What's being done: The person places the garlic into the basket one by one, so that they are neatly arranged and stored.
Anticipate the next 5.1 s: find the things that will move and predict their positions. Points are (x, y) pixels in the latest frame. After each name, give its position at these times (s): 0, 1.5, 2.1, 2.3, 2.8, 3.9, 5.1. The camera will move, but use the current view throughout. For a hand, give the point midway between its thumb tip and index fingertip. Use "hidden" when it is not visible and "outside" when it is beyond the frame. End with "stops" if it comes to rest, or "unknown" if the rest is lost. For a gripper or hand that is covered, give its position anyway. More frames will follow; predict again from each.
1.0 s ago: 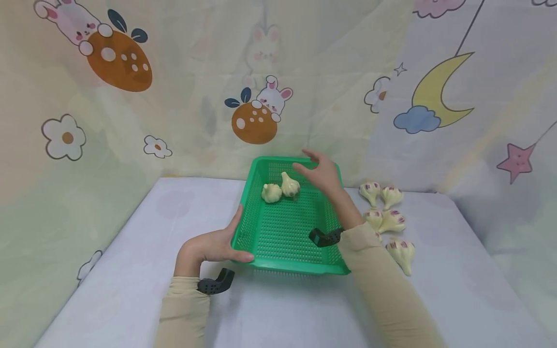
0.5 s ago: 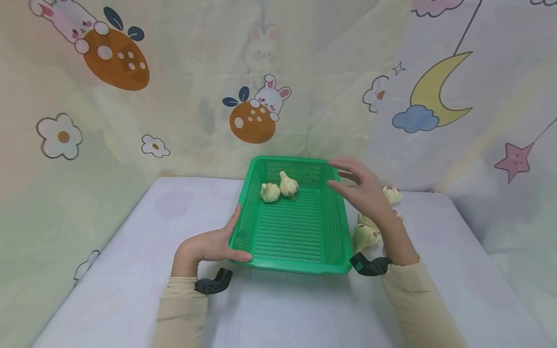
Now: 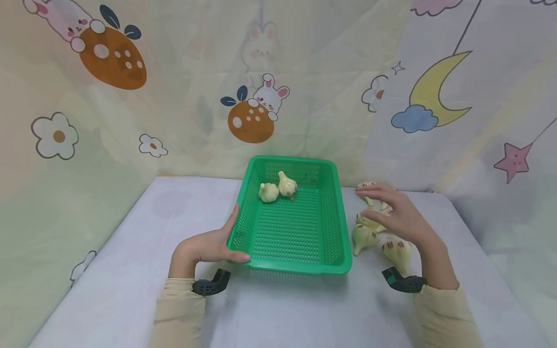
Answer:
garlic bulb: (363, 238) (363, 238) (365, 238) (365, 238) (365, 239) (366, 238) (366, 220)
right hand: (361, 205) (367, 240) (365, 239) (365, 239) (365, 238) (365, 237) (367, 220)

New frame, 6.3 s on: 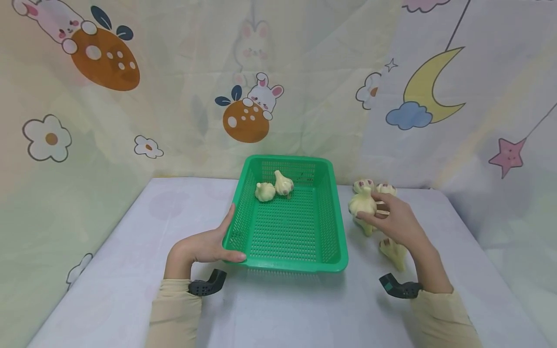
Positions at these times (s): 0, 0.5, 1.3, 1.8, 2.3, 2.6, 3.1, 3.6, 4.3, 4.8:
garlic bulb: (362, 205) (350, 203) (337, 203) (326, 198) (315, 189) (317, 185) (304, 175) (301, 181) (301, 187) (301, 188)
right hand: (368, 204) (355, 202) (344, 204) (331, 197) (319, 188) (319, 184) (308, 174) (304, 182) (304, 192) (305, 191)

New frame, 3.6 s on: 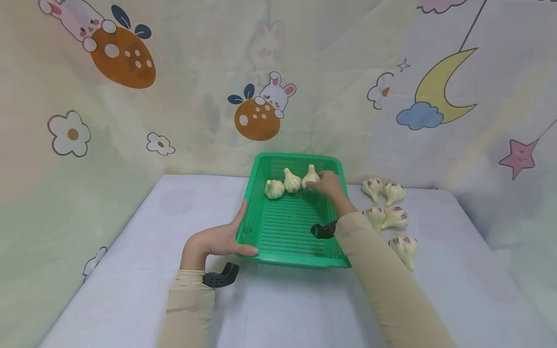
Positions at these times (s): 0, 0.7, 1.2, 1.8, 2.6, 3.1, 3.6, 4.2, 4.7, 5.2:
right hand: (314, 180) (313, 190) (314, 190) (316, 187) (315, 186) (315, 178) (338, 170) (397, 232) (413, 252) (403, 248)

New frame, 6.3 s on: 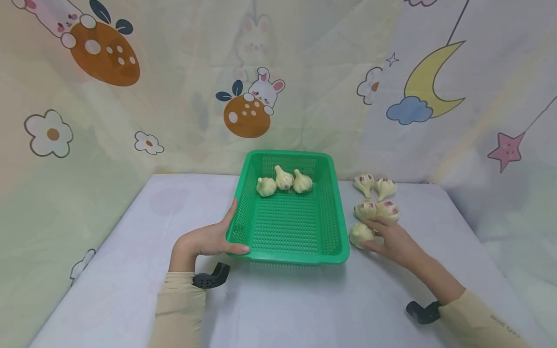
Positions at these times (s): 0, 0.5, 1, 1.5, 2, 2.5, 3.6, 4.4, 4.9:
garlic bulb: (362, 235) (360, 234) (359, 231) (359, 229) (359, 229) (360, 228) (363, 208) (348, 197) (348, 195)
right hand: (366, 233) (366, 232) (362, 234) (364, 234) (364, 233) (365, 233) (366, 207) (355, 196) (354, 194)

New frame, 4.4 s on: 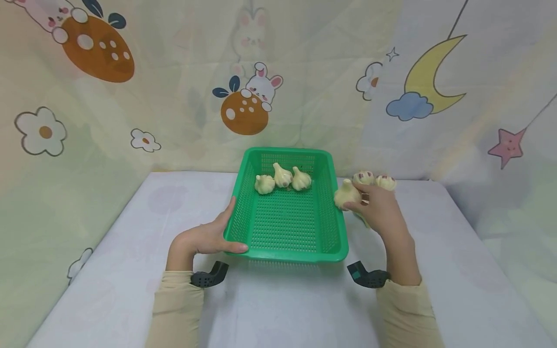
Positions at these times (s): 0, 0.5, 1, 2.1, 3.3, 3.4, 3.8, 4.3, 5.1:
garlic bulb: (347, 195) (347, 193) (335, 191) (280, 183) (262, 197) (262, 198) (262, 197) (261, 196) (259, 193)
right hand: (354, 194) (353, 192) (340, 189) (283, 184) (267, 198) (267, 197) (268, 196) (267, 195) (266, 191)

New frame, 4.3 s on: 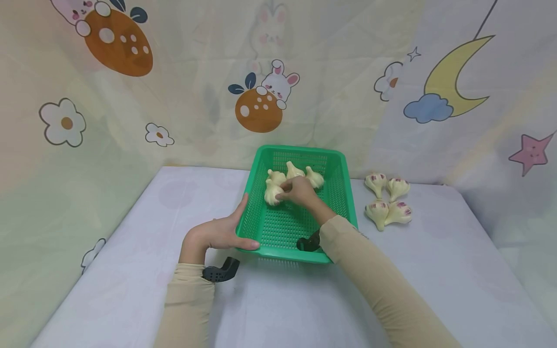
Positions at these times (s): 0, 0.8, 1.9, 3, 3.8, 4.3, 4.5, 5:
garlic bulb: (315, 179) (315, 179) (311, 180) (311, 180) (311, 178) (315, 174) (315, 172) (301, 178)
right hand: (278, 194) (278, 190) (315, 172) (314, 180) (315, 180) (319, 180) (319, 178) (305, 185)

